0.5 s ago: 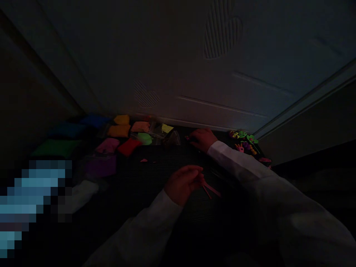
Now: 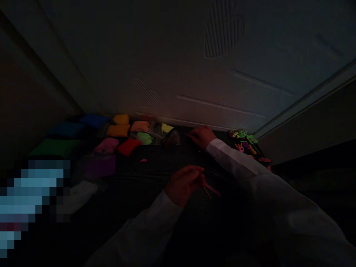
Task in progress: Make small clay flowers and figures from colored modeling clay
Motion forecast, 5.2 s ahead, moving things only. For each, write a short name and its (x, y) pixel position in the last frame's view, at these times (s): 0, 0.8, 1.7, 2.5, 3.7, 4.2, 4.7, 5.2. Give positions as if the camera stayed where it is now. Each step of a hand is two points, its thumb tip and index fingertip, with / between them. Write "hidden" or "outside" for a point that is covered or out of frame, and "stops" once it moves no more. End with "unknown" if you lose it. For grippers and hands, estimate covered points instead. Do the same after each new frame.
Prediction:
small pink clay figure: (189, 136) (233, 132) hidden hidden hidden hidden hidden hidden
pink sculpting tools: (210, 189) (210, 189) (210, 189) (205, 189) (220, 185) (224, 186) hidden hidden
left hand: (199, 173)/(201, 170) (199, 172)/(202, 170) (195, 169)/(195, 174) (115, 190)/(112, 180) (158, 163)/(157, 163) (172, 168)/(172, 159) (187, 163)/(182, 154) (186, 165)/(188, 156)
right hand: (190, 137)/(189, 135) (236, 131)/(237, 133) (243, 134)/(244, 135) (211, 194)/(209, 183) (224, 189)/(219, 184) (229, 189)/(224, 184) (194, 172)/(193, 158) (192, 167)/(189, 162)

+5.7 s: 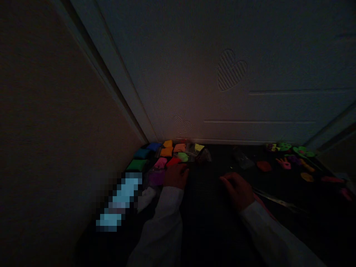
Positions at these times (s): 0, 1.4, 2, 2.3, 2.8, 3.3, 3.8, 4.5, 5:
small scrap of pink clay: hidden (209, 167) (192, 161) (177, 159) (151, 156) (155, 156) (157, 156) stops
left hand: (189, 170)/(189, 166) (211, 166)/(209, 166) (193, 160)/(192, 160) (180, 156)/(179, 157) (153, 156)/(154, 156) (157, 155)/(157, 156) (157, 155)/(158, 156) (161, 154)/(161, 155) (160, 154)/(161, 155)
right hand: (222, 178)/(223, 179) (234, 166)/(232, 165) (227, 154)/(225, 154) (215, 157)/(215, 156) (220, 154)/(218, 154) (221, 156)/(217, 151) (218, 154)/(216, 152) (257, 148)/(258, 145) (251, 155)/(251, 152)

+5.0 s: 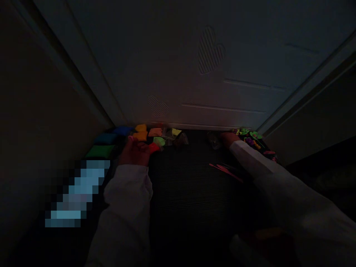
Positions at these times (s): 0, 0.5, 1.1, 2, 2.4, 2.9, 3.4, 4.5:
small scrap of pink clay: (130, 138) (132, 138) (132, 138) (192, 159) (197, 159) stops
small clear plastic bag: (213, 140) (213, 140) (213, 140) (213, 140) (213, 140) (213, 140) (213, 140) (203, 145)
left hand: (132, 138)/(133, 139) (133, 138)/(134, 138) (135, 138)/(135, 139) (193, 160)/(189, 154) (192, 158)/(191, 156) (158, 150)/(158, 147) (167, 153)/(169, 153) (174, 154)/(177, 158)
right hand: (220, 140)/(220, 137) (231, 146)/(230, 144) (233, 145)/(230, 143) (195, 162)/(190, 155) (196, 161)/(195, 161) (197, 159)/(192, 155) (194, 161)/(193, 160) (210, 143)/(209, 143)

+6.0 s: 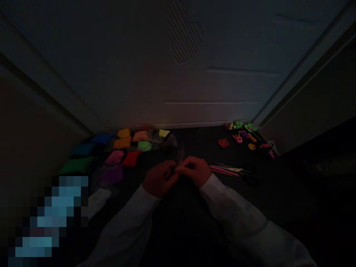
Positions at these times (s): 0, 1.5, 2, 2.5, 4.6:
small clear plastic bag: (179, 159) (163, 150) stops
pink and black clay figure: (265, 146) (265, 146) (265, 146) (262, 141) (225, 122)
left hand: (179, 173)/(177, 167) (162, 158)/(159, 167) stops
right hand: (176, 170)/(180, 170) (268, 149)/(272, 148) (264, 153)/(269, 152) (259, 148)/(261, 143) (221, 126)/(226, 125)

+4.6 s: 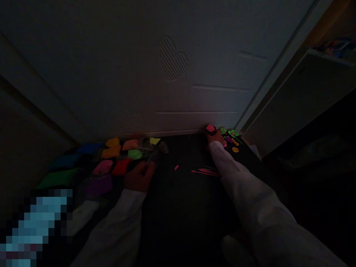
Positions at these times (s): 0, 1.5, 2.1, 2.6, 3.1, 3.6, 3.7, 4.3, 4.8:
right hand: (208, 133)/(212, 132) (208, 134)/(217, 127) (205, 134)/(217, 126) (205, 131)/(219, 124) (205, 132)/(217, 125) stops

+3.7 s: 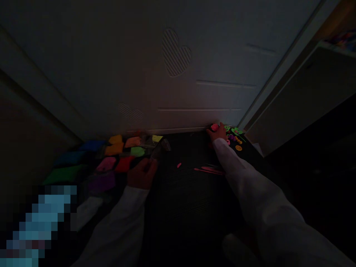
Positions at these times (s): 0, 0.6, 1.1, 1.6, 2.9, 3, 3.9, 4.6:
small clear plastic bag: (156, 153) (156, 153) (157, 154) (157, 154) (157, 154) (161, 155) (170, 164) (172, 165)
pink and black clay figure: (215, 128) (213, 127) (212, 126) (212, 127) (217, 126) (218, 127) (209, 147) (206, 148)
left hand: (156, 162)/(151, 171) (156, 162)/(152, 171) (156, 162)/(152, 170) (156, 162)/(152, 171) (156, 162)/(153, 170) (161, 164)/(157, 170) (164, 172)/(166, 163) (166, 172)/(167, 164)
right hand: (208, 130)/(221, 123) (208, 130)/(219, 122) (207, 129)/(219, 122) (207, 130)/(218, 122) (211, 130)/(221, 121) (210, 131)/(219, 122) (207, 154)/(206, 138) (206, 155)/(201, 139)

